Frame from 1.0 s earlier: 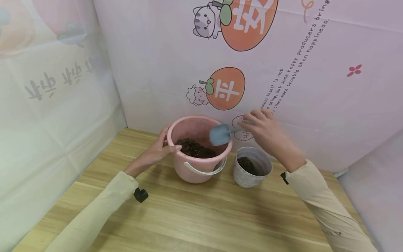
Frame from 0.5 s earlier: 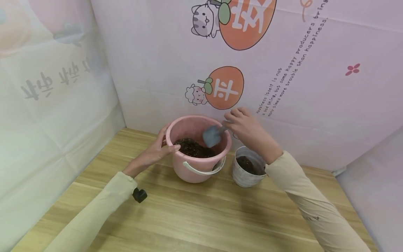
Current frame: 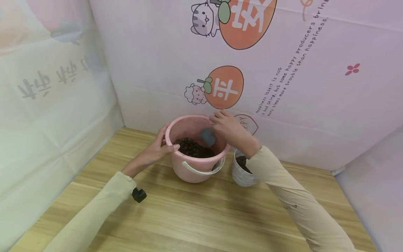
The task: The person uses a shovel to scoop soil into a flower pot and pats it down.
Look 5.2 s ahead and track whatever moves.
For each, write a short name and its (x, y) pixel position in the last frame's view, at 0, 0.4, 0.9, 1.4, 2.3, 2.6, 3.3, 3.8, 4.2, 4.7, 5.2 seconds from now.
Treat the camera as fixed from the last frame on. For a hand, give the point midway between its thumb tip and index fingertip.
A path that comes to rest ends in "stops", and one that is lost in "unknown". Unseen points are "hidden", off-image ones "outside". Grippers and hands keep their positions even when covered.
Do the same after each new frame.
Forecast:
small blue garden shovel: (210, 135) (203, 138) (204, 140) (203, 142) (200, 144) (200, 144) (199, 144) (198, 145) (199, 144) (203, 141) (206, 137)
right hand: (219, 128) (207, 134) (214, 130) (212, 131) (212, 138) (213, 138) (211, 139) (212, 141) (214, 141) (220, 138) (223, 135)

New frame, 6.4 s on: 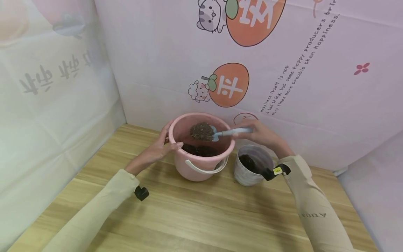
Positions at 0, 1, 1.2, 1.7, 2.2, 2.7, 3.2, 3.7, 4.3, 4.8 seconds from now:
small blue garden shovel: (218, 134) (229, 133) (232, 133) (243, 134) (255, 136) (269, 141) (274, 147) (276, 154) (274, 151) (274, 150)
right hand: (236, 135) (247, 134) (250, 134) (261, 136) (274, 139) (288, 144) (293, 150) (294, 156) (294, 150) (294, 149)

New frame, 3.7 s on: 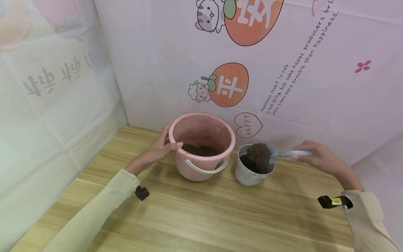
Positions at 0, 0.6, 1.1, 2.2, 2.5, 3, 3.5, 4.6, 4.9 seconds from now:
small blue garden shovel: (276, 154) (275, 150) (275, 149) (269, 138) (269, 132) (259, 125) (243, 121) (221, 134) (214, 146)
right hand: (295, 155) (295, 150) (295, 149) (292, 142) (291, 137) (281, 129) (264, 124) (234, 130) (223, 138)

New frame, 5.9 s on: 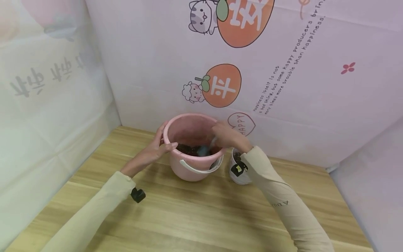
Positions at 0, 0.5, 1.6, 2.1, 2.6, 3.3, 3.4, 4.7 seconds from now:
small blue garden shovel: (207, 148) (206, 149) (205, 150) (203, 151) (202, 151) (202, 149) (202, 149) (206, 138)
right hand: (217, 143) (218, 144) (213, 146) (212, 147) (213, 145) (215, 144) (216, 143) (223, 133)

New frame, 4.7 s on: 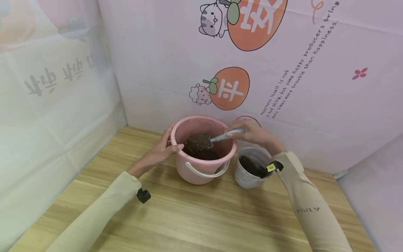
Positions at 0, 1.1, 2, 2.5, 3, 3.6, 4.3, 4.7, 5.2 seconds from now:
small blue garden shovel: (213, 140) (220, 136) (231, 136) (240, 136) (252, 138) (269, 146) (279, 158) (279, 160) (280, 155)
right hand: (230, 136) (238, 134) (248, 134) (258, 135) (271, 138) (288, 147) (298, 157) (297, 159) (299, 155)

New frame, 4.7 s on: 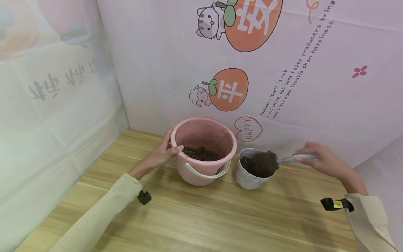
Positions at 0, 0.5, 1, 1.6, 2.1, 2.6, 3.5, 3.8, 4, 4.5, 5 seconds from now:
small blue garden shovel: (280, 160) (280, 155) (275, 155) (277, 158) (276, 145) (263, 131) (229, 135) (222, 140) (222, 142) (219, 149) (216, 154)
right hand: (298, 159) (300, 155) (293, 154) (295, 156) (297, 147) (286, 134) (249, 134) (239, 137) (233, 140) (227, 145) (226, 149)

